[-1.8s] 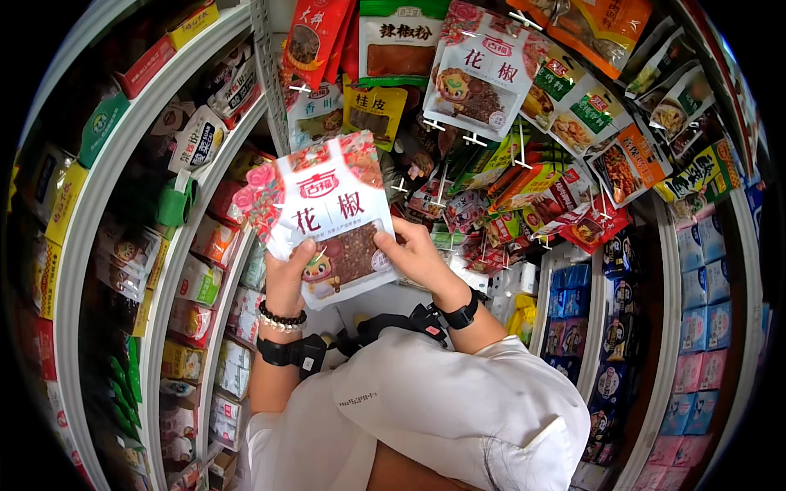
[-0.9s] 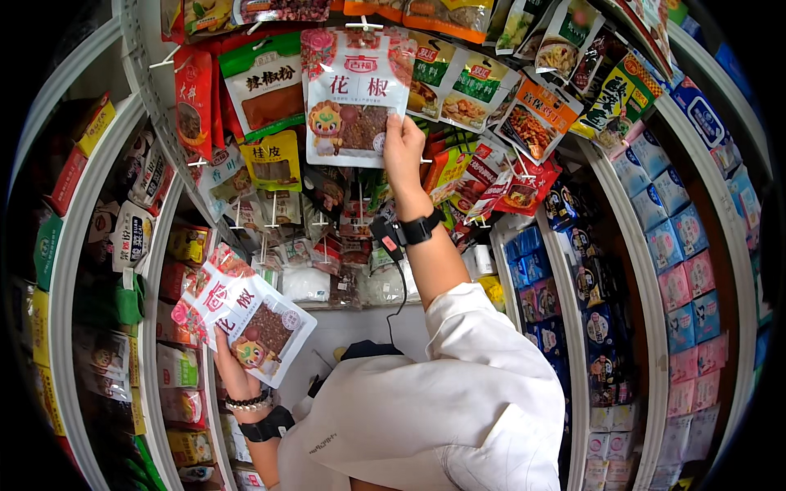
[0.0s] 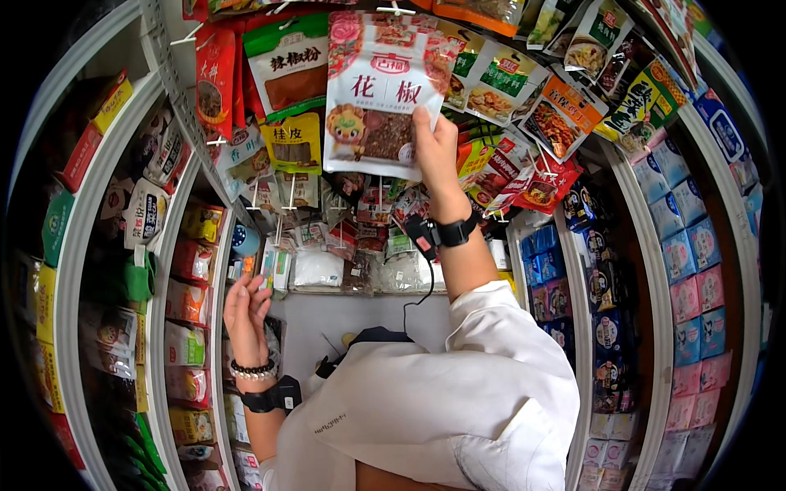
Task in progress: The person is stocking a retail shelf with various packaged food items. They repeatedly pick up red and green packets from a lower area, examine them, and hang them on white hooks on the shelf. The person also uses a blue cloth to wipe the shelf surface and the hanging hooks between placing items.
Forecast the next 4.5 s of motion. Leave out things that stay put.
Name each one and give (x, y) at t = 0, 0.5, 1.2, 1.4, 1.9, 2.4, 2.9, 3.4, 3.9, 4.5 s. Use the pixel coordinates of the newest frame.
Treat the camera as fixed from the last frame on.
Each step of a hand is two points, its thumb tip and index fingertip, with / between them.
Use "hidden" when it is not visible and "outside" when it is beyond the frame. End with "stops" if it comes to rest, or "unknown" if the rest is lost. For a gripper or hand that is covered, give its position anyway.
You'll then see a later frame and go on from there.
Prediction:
white and red Sichuan peppercorn packet: (384, 96) (382, 83) (379, 64) stops
white and red Sichuan peppercorn packet: hidden hidden hidden hidden hidden hidden hidden (139, 432) (190, 434) (162, 396)
white and red Sichuan peppercorn packet: hidden hidden hidden hidden hidden hidden hidden hidden (184, 472) outside
left hand: (240, 288)/(245, 274) (241, 299)/(248, 290) (241, 317)/(246, 310) (231, 329)/(236, 322) (125, 374)/(121, 384) (119, 361)/(119, 357) (114, 358)/(118, 358) (158, 439)/(155, 432) (220, 449)/(209, 447) outside
right hand: (417, 108)/(404, 112) (416, 84)/(417, 89) (367, 114)/(361, 77) (370, 98)/(366, 58) (372, 108)/(379, 75) (230, 313)/(215, 301) (136, 357)/(105, 338) (141, 363)/(112, 352) (192, 414)/(174, 405) (179, 398)/(188, 438)

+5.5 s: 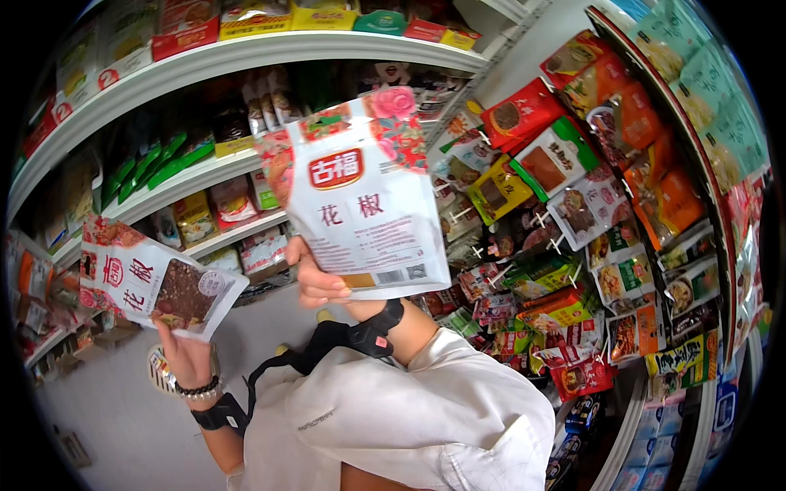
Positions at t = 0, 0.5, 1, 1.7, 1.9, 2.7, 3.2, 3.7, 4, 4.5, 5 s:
white and red Sichuan peppercorn packet: (356, 200) (374, 206) (367, 207) (243, 247) (258, 246) (533, 225) (583, 218) (580, 212) (579, 207) (591, 218) (589, 213)
white and red Sichuan peppercorn packet: (157, 282) (116, 350) (108, 357) hidden hidden hidden hidden hidden hidden hidden hidden
left hand: (159, 321)/(165, 292) (155, 330)/(166, 342) (145, 338)/(164, 349) (209, 295)/(217, 278) (251, 297)/(245, 277) (506, 236)/(506, 216) (565, 218)/(566, 208) (562, 212)/(560, 203) (563, 207)/(558, 201) (584, 203)/(604, 182) (591, 195)/(608, 176)
right hand: (351, 224)/(293, 256) (356, 228)/(311, 249) (349, 225)/(303, 247) (278, 251)/(276, 246) (291, 261)/(301, 249) (550, 252)/(557, 242) (591, 239)/(603, 237) (590, 232)/(599, 231) stops

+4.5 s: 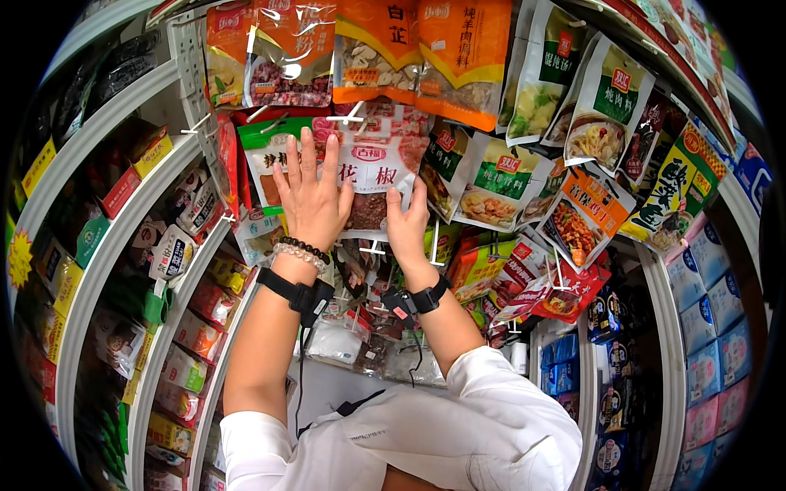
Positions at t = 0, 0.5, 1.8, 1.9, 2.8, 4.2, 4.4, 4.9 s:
white and red Sichuan peppercorn packet: (372, 182) (364, 180) (375, 163) stops
white and red Sichuan peppercorn packet: hidden hidden (116, 337) (116, 338) (130, 379) (251, 334) (243, 337) (290, 253)
left hand: (344, 179)/(330, 138) (343, 161)/(329, 124) (140, 339)/(127, 349) (125, 347)/(115, 363) (130, 394)/(136, 389) (191, 440)/(203, 435) (186, 440)/(197, 433) (185, 428)/(197, 424)
right hand: (392, 188)/(408, 174) (387, 189)/(402, 177) (374, 257)/(385, 234) (351, 279)/(356, 258) (264, 358)/(257, 344) (263, 343)/(264, 385) (258, 347)/(258, 387) (330, 273)/(325, 285)

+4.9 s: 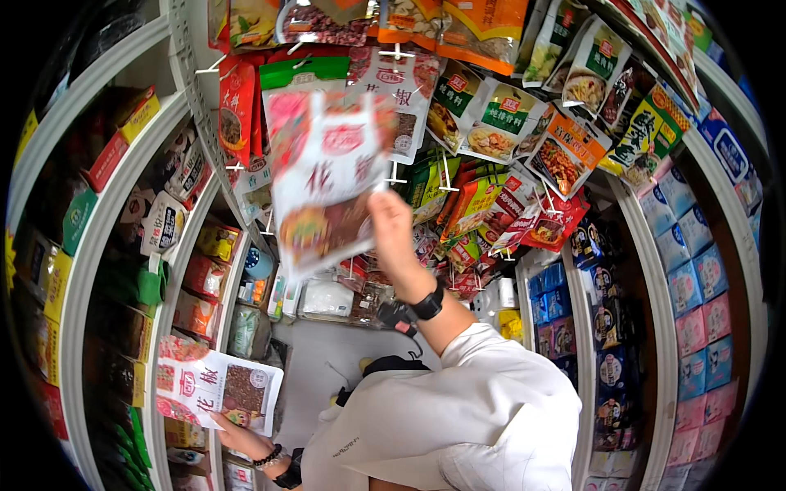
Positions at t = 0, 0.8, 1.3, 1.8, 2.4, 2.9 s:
white and red Sichuan peppercorn packet: (329, 182) (385, 119) (383, 111) (383, 111) hidden hidden
white and red Sichuan peppercorn packet: (217, 387) (222, 380) (258, 305) (280, 287) (382, 121) (390, 114)
white and red Sichuan peppercorn packet: hidden hidden hidden (223, 261) (254, 303) (293, 273)
left hand: (212, 413)/(221, 406) (214, 405)/(223, 396) (238, 343)/(257, 346) (246, 329)/(265, 327) (249, 336)/(266, 348) (278, 313)/(291, 321)
right hand: (366, 200)/(358, 214) (415, 144)/(414, 159) (323, 275)/(317, 257) (335, 274)/(332, 273) (415, 140)/(413, 154) (337, 254)/(325, 249)

